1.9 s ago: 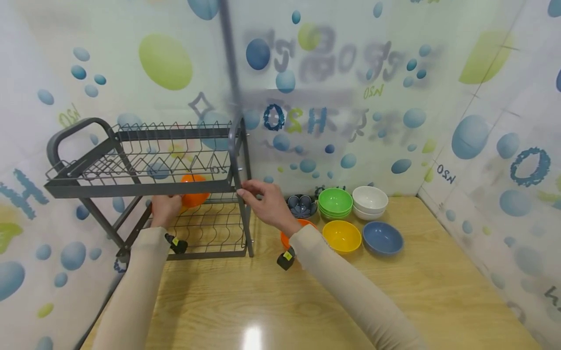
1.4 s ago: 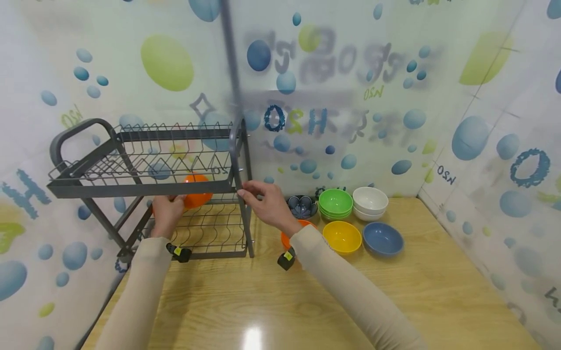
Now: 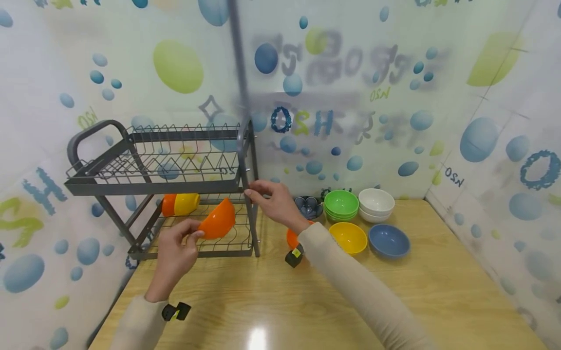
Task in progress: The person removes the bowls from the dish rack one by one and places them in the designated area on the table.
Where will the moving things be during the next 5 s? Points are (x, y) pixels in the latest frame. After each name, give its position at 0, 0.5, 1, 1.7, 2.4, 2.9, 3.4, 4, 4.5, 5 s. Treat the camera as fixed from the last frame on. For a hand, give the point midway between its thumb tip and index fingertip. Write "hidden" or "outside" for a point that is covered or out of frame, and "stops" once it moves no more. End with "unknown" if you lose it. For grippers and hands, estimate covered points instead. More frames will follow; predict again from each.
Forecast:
orange plastic bowl: (218, 221) (230, 227) (253, 235) (281, 241) (292, 221) (301, 211) (304, 217) (305, 229) (304, 234) (303, 234)
left hand: (198, 229) (210, 239) (231, 246) (261, 254) (254, 223) (236, 198) (246, 199) stops
right hand: (241, 190) (250, 196) (267, 237) (291, 259) (302, 243) (304, 231) (307, 234) (308, 246) (306, 252) (306, 252)

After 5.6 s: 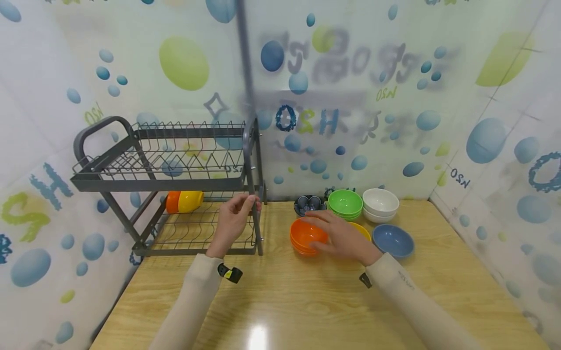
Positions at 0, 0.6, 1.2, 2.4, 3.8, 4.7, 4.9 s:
yellow plastic bowl: (190, 200) (190, 200) (190, 200) (192, 201) (194, 199) (201, 189) (204, 189)
left hand: (252, 199) (252, 199) (232, 195) (182, 180) (180, 192) (188, 187) (190, 188)
right hand: (301, 233) (282, 210) (262, 193) (245, 186) stops

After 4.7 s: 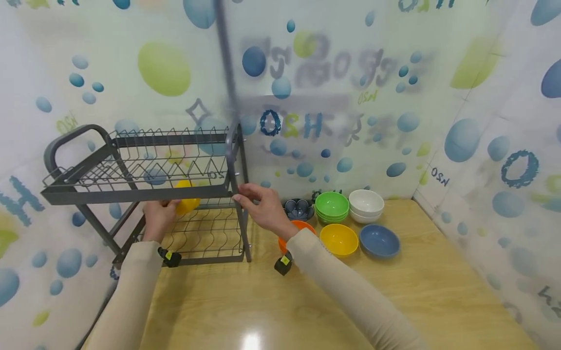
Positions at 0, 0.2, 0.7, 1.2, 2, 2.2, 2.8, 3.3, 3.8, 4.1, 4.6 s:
yellow plastic bowl: (185, 197) (188, 197) (195, 200) (200, 215) (211, 227) (217, 230) (244, 233) (267, 236) (279, 239) (286, 233) (305, 217)
left hand: (171, 195) (173, 196) (180, 204) (184, 222) (194, 244) (202, 247) (230, 253) (248, 255) (262, 259) (266, 250) (233, 215)
right hand: (230, 193) (230, 193) (231, 193) (231, 193) (234, 195) (241, 198) (265, 230) (276, 261) (287, 262) (293, 257) (314, 242)

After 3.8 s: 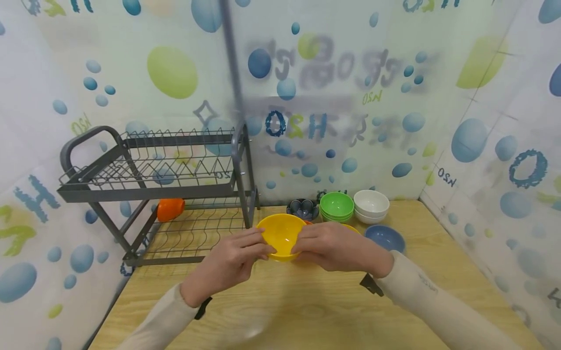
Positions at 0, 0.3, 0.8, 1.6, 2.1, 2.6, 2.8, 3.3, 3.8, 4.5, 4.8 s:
yellow plastic bowl: (282, 236) (289, 231) (308, 215) (341, 208) (346, 224) (344, 235) stops
left hand: (267, 256) (270, 248) (239, 214) (237, 200) (240, 203) stops
right hand: (290, 259) (296, 255) (317, 241) (345, 229) (348, 242) (345, 252) (343, 254) (343, 255) (335, 249) (310, 222) (296, 212)

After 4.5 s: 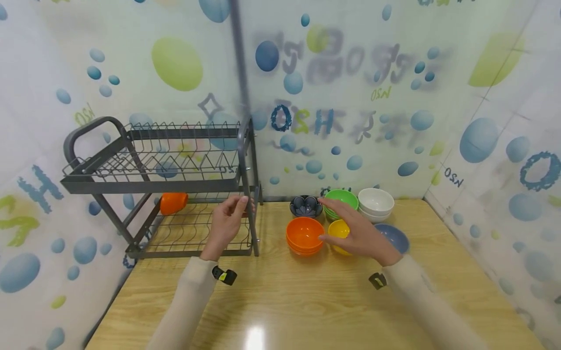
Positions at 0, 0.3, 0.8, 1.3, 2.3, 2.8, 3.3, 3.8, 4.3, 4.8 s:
orange plastic bowl: (173, 203) (173, 203) (173, 203) (173, 203) (173, 203) (175, 202) (175, 202) (176, 201) (182, 194) (189, 186)
left hand: (245, 200) (245, 200) (244, 201) (220, 194) (173, 175) (170, 179) (162, 191) (160, 189) unknown
right hand: (314, 220) (301, 209) (280, 194) (256, 187) (241, 187) stops

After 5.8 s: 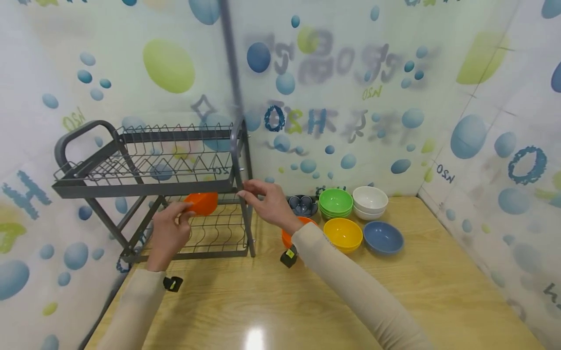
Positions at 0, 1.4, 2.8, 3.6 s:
orange plastic bowl: (202, 201) (243, 231) (289, 216) (301, 218)
left hand: (188, 208) (229, 251) (244, 217) (242, 203)
right hand: (235, 189) (262, 237) (296, 237) (303, 236)

